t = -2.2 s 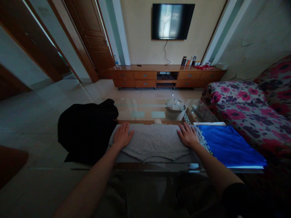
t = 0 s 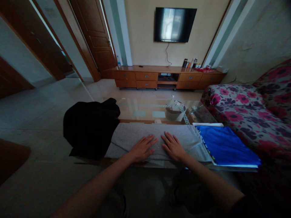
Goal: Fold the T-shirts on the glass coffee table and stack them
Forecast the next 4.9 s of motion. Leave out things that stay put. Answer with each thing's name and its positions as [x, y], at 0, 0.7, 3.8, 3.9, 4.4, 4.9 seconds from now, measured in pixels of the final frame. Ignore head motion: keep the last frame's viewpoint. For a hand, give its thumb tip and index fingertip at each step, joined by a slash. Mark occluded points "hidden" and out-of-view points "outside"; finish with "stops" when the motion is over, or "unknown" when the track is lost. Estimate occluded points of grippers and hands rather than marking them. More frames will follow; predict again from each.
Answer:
gray T-shirt: [158, 139] [158, 139] [158, 137] [158, 137] [167, 140] [168, 142]
left hand: [153, 150]/[157, 139] [125, 132]/[118, 128] unknown
right hand: [164, 145]/[162, 136] [183, 135]/[186, 128] [166, 126]/[164, 124] [168, 129]/[166, 127] [183, 132]/[183, 132] [182, 134]/[187, 135]

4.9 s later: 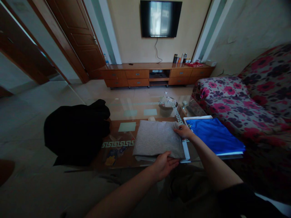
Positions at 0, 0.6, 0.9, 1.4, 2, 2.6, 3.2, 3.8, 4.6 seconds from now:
gray T-shirt: [159, 139] [161, 140] [161, 138] [160, 138] [165, 138] [160, 140] [156, 140] [154, 136] [154, 141]
left hand: [171, 152]/[175, 153] [172, 153]/[176, 156] [175, 153]/[179, 157] [167, 164]/[171, 152] [145, 134]/[137, 124] [138, 129]/[141, 130] [133, 120]/[135, 122] [133, 153]/[137, 152] [147, 135]/[143, 125]
right hand: [173, 130]/[177, 131] [177, 130]/[179, 130] [176, 130]/[183, 128] unknown

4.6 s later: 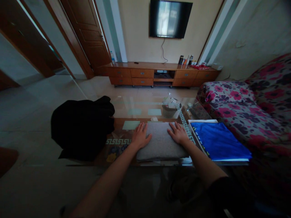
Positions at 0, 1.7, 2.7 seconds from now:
left hand: [151, 135]/[148, 125] [138, 161]/[135, 162] [133, 170]/[134, 167]
right hand: [169, 130]/[171, 124] [164, 140]/[165, 132] [164, 141]/[165, 132]

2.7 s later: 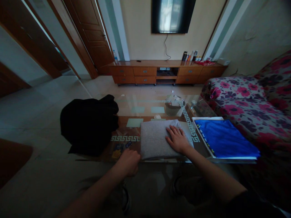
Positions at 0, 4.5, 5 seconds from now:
left hand: [137, 165]/[138, 162] [156, 200]/[154, 196] [157, 202]/[155, 199]

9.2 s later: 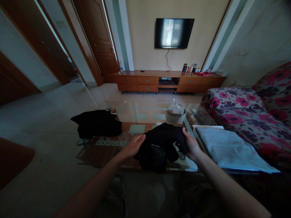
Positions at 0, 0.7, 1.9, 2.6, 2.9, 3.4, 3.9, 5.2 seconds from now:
black T-shirt: [160, 144] [158, 144] [153, 145] [162, 149] [166, 150] [166, 151] [166, 150] [152, 153]
left hand: [146, 136]/[148, 142] [138, 129]/[141, 131] unknown
right hand: [181, 129]/[176, 132] [180, 132]/[187, 122] [177, 134]/[176, 134] [168, 146]/[165, 145] [180, 132]/[178, 134] [171, 140]/[169, 136] [168, 144]/[164, 138] [165, 148]/[163, 141]

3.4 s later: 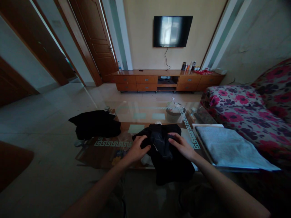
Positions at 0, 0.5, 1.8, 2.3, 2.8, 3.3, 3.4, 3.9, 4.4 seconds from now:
black T-shirt: [165, 151] [166, 150] [152, 153] [156, 152] [155, 152] [155, 160] [156, 161] [160, 157] [158, 156]
left hand: [149, 146]/[149, 138] [151, 144]/[151, 132] [151, 146]/[151, 129] [148, 150]/[150, 135] [142, 130]/[143, 128] [156, 150]/[160, 146] [157, 155]/[160, 146] [152, 149]/[153, 144] [138, 145]/[137, 142]
right hand: [170, 140]/[169, 136] [168, 144]/[163, 138] [165, 148]/[163, 141] [181, 138]/[177, 136] unknown

